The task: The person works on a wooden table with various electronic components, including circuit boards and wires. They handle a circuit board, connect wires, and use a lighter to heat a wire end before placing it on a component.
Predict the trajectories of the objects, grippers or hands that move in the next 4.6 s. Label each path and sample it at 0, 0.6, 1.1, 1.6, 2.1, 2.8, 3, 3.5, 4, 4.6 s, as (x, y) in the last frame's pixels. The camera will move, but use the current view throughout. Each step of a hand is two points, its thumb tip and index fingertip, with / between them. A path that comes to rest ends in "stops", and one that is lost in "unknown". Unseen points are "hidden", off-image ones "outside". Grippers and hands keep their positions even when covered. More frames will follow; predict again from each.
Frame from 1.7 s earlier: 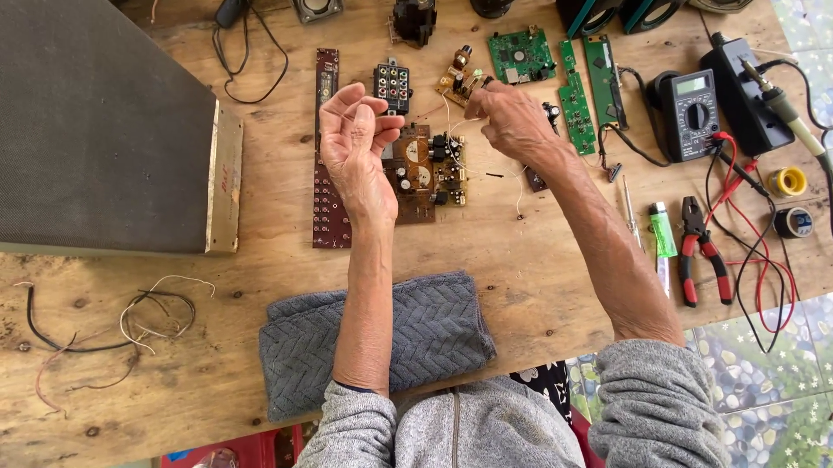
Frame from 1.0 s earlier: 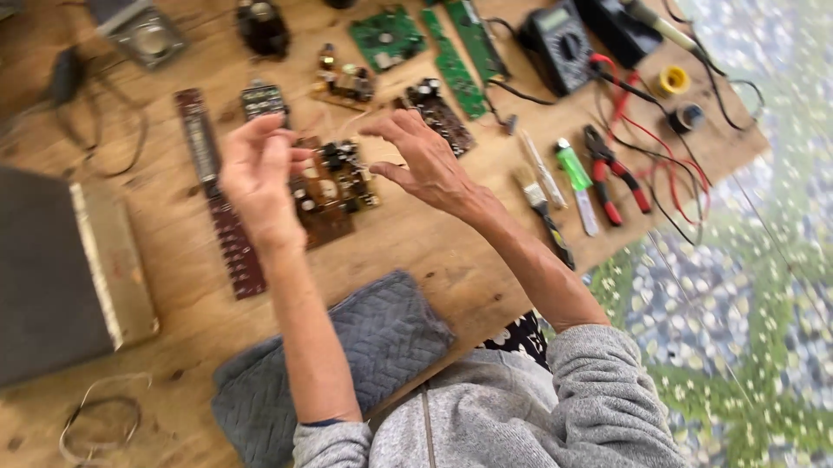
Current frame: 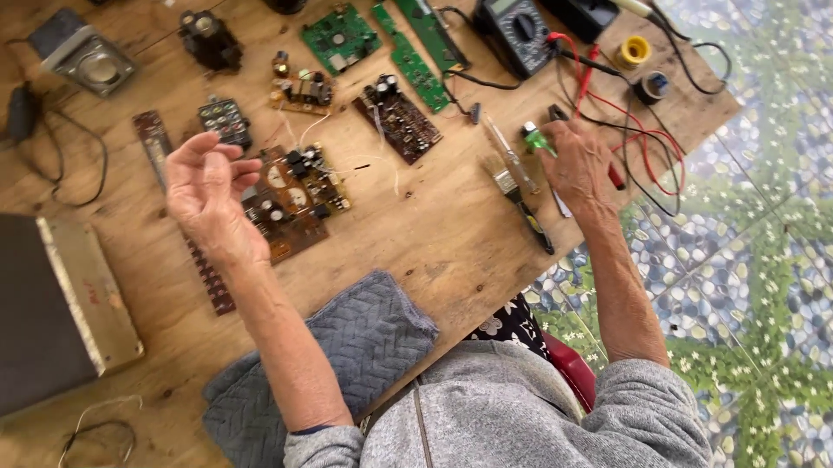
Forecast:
green lighter: (538, 139) (456, 111) (322, 116) (307, 142) (304, 127) (306, 153) (307, 152) (254, 160) (233, 159) (242, 168)
thin white wire: (288, 129) (288, 129) (288, 129) (288, 129) (286, 127) (269, 127) (261, 125) (259, 127) (267, 139) (267, 139)
left hand: (213, 151)/(206, 140) (231, 154)/(228, 140) (214, 161)/(213, 148) (231, 160)/(224, 145) (270, 154)/(268, 144) (312, 158)/(292, 146) (305, 167)/(301, 155) (248, 159)/(255, 152) (236, 161)/(232, 155) (259, 158)/(251, 158)
right hand: (537, 150)/(544, 131) (426, 113)/(435, 103) (315, 131)/(308, 128) (280, 167)/(283, 157) (270, 149)/(279, 141) (275, 121)/(271, 120) (270, 121)/(262, 115) (274, 129)/(267, 119) (272, 124)/(269, 115) (283, 138)/(292, 148)

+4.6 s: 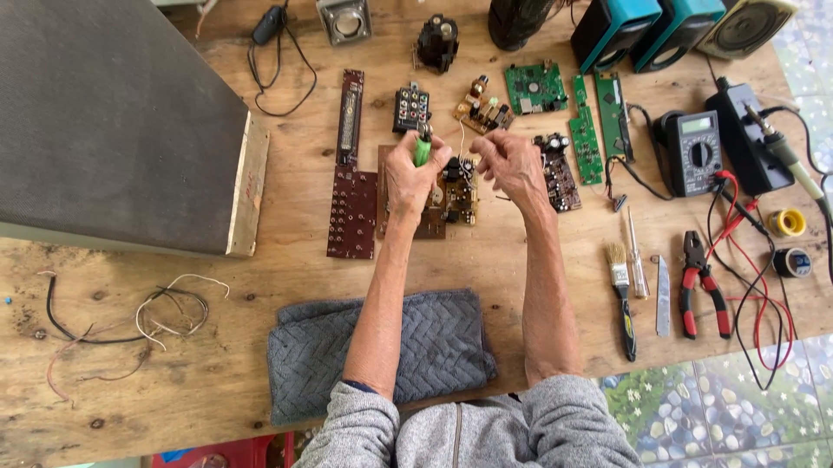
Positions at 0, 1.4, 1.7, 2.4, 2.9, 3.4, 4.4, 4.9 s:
green lighter: (423, 147) (439, 152) (446, 154) (441, 155) (433, 153) (421, 151) stops
thin white wire: (462, 137) (456, 132) (460, 133) (458, 138) (453, 146) (451, 154) (462, 140) (457, 130)
left hand: (449, 147)/(438, 144) (465, 159)/(458, 147) (473, 162)/(466, 150) (457, 158)/(453, 149) (449, 161)/(448, 149) (439, 157)/(439, 143) (466, 148)/(452, 153) (443, 143)/(441, 150)
right hand: (474, 141)/(473, 152) (465, 137)/(458, 148) (466, 131)/(457, 138) (459, 133)/(461, 138) (459, 142)/(462, 147) (458, 147)/(463, 150) (470, 132)/(472, 134) (468, 135)/(471, 147)

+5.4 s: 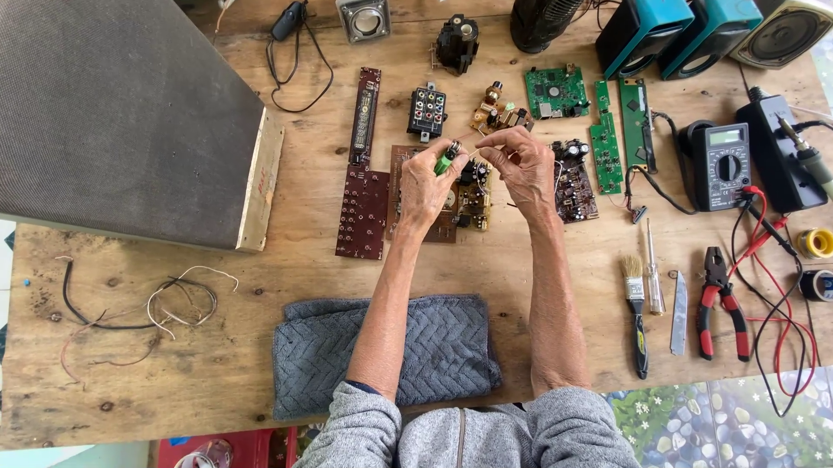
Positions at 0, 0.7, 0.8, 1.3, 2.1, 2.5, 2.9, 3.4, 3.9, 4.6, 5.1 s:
left hand: (465, 158)/(466, 157) (458, 155)/(456, 155) (458, 155)/(456, 155) (455, 152)/(462, 137) (439, 138)/(461, 149) (452, 147)/(449, 137) (462, 148)/(444, 164) (460, 146)/(441, 171) (463, 158)/(447, 170) stops

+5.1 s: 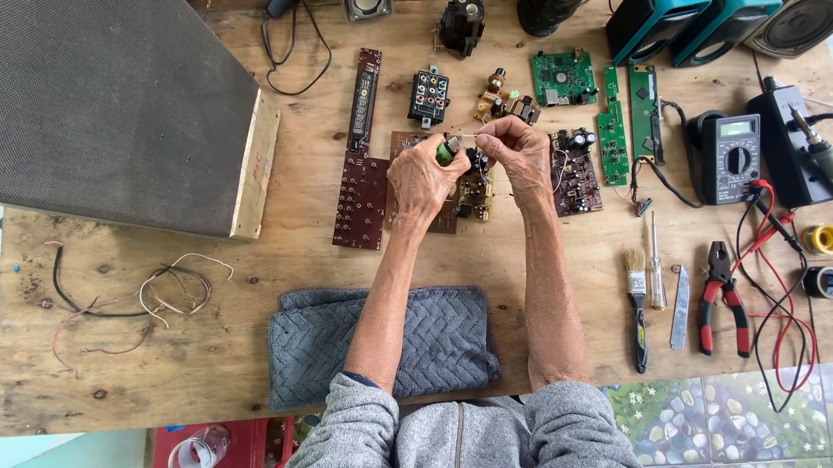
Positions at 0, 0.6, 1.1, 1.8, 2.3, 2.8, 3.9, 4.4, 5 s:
green lighter: (446, 151) (447, 151) (446, 151) (445, 150) (447, 150) (447, 151) (346, 126) (352, 125) (352, 123)
left hand: (462, 149)/(447, 162) (461, 149)/(446, 163) (460, 148)/(443, 163) (461, 149)/(444, 159) (460, 151)/(445, 160) (461, 150)/(446, 160) (369, 113)/(368, 113) (375, 111)/(374, 114) (375, 111)/(375, 111)
right hand: (474, 136)/(480, 132) (475, 137)/(480, 132) (476, 138)/(481, 132) (477, 137)/(483, 131) (477, 136)/(482, 131) (475, 136)/(481, 132) (464, 73)/(456, 71) stops

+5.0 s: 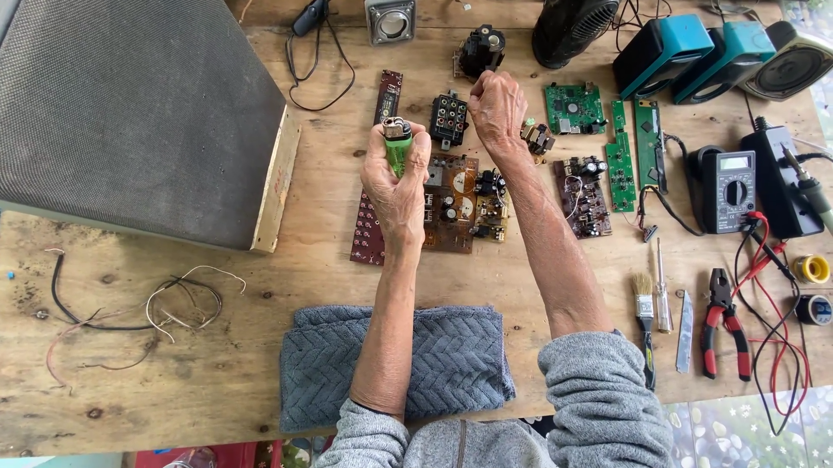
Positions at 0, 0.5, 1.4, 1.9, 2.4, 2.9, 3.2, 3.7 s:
green lighter: (397, 146) (399, 147) (399, 146) (399, 147) (400, 144) (485, 165) (603, 236) hidden
left hand: (421, 135)/(420, 135) (423, 136)/(420, 137) (421, 137)/(421, 138) (423, 136)/(419, 136) (424, 134)/(421, 136) (482, 181)/(479, 109) (549, 203)/(561, 149) (446, 142)/(436, 118)
right hand: (483, 102)/(476, 99) (479, 100)/(474, 96) (480, 106)/(468, 97) (477, 101)/(465, 96) (485, 82)/(477, 82) (489, 170)/(495, 158) (608, 235)/(613, 221) (678, 263)/(681, 248)

